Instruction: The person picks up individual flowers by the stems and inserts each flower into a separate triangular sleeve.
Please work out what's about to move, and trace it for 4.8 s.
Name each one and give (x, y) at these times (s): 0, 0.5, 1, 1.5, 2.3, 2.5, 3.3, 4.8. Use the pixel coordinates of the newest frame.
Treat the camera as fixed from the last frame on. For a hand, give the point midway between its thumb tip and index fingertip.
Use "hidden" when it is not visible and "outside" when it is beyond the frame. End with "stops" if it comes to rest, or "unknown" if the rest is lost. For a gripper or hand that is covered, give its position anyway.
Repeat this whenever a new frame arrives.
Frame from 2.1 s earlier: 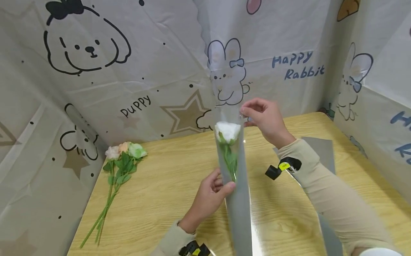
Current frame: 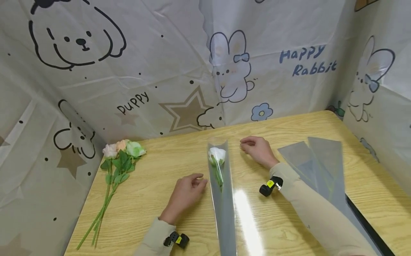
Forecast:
gray triangular plastic sleeve: (331, 181) (331, 181) (331, 181) (326, 179) (324, 179) (325, 180) (323, 173) (293, 169)
left hand: (201, 176) (192, 170) (189, 166) (197, 162) (208, 162) (209, 162) (215, 161) (226, 161)
right hand: (235, 142) (249, 142) (283, 137) (311, 142) (305, 149) (307, 145) (301, 131) (245, 163)

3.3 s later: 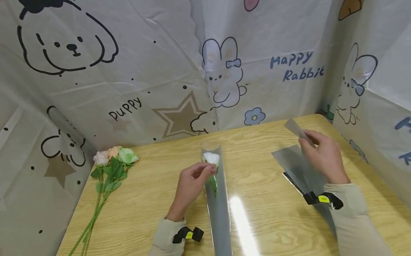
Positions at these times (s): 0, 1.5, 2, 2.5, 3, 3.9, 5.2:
gray triangular plastic sleeve: (315, 174) (286, 172) (281, 173) stops
left hand: (209, 165) (221, 165) (220, 169) (224, 172) stops
right hand: (293, 134) (239, 167) (235, 176) (233, 175) (228, 176) (235, 175) (233, 177)

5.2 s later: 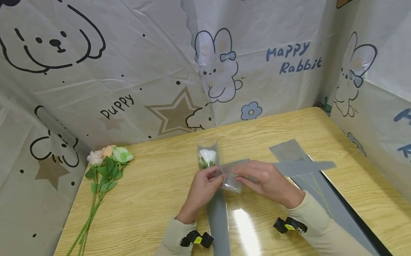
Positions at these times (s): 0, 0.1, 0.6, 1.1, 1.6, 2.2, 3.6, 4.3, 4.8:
light green rose with stem: (107, 181) (107, 181) (107, 181) (107, 181) (107, 181) (107, 181) (114, 168) (105, 171) (98, 175)
left hand: (222, 170) (221, 169) (216, 165) (197, 162) (159, 156) (117, 160) (112, 173) (102, 174) (96, 165)

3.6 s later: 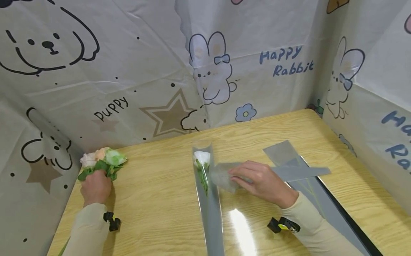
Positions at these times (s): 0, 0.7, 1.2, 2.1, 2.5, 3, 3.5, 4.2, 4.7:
light green rose with stem: (107, 171) (97, 175) (90, 179) (81, 182) (91, 186) (93, 174) (96, 166) (114, 159) (128, 156)
left hand: (106, 176) (96, 177) (89, 167) (80, 148) (84, 147) (80, 139) (78, 135) (100, 138) (112, 138)

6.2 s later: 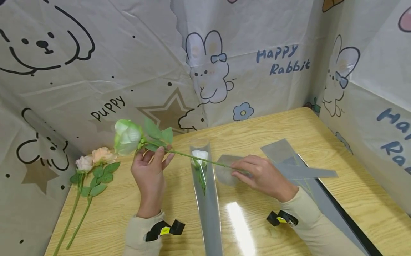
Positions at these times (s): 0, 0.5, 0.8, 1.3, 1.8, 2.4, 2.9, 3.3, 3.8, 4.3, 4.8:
gray triangular plastic sleeve: (279, 172) (281, 173) (288, 179) (288, 180) (289, 180) (289, 181) (290, 184) (291, 183) (292, 181) stops
light green rose with stem: (172, 151) (185, 157) (195, 160) (212, 166) (223, 171) (228, 172) (229, 173) (230, 175) (233, 172) (235, 173) (236, 174)
left hand: (157, 143) (172, 149) (180, 151) (196, 158) (205, 159) (210, 161) (214, 164) (213, 171) (214, 170) (202, 171) (226, 175)

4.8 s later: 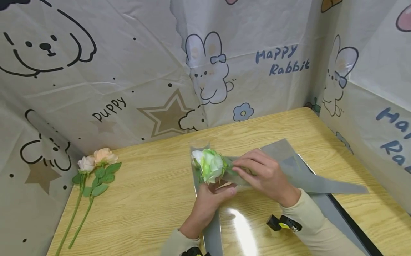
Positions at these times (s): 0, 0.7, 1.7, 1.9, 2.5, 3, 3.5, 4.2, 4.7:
gray triangular plastic sleeve: (293, 180) (291, 181) (298, 181) stops
light green rose with stem: (236, 174) (235, 177) (243, 180) (243, 179) (245, 167) (246, 167) (247, 169) (249, 171) (251, 172)
left hand: (226, 175) (223, 171) (226, 176) (224, 176) (206, 168) (195, 165) (201, 167) (205, 168) (209, 171)
right hand: (228, 166) (225, 169) (236, 161) (237, 160) (243, 156) (241, 157) (238, 160) (238, 158) (236, 161)

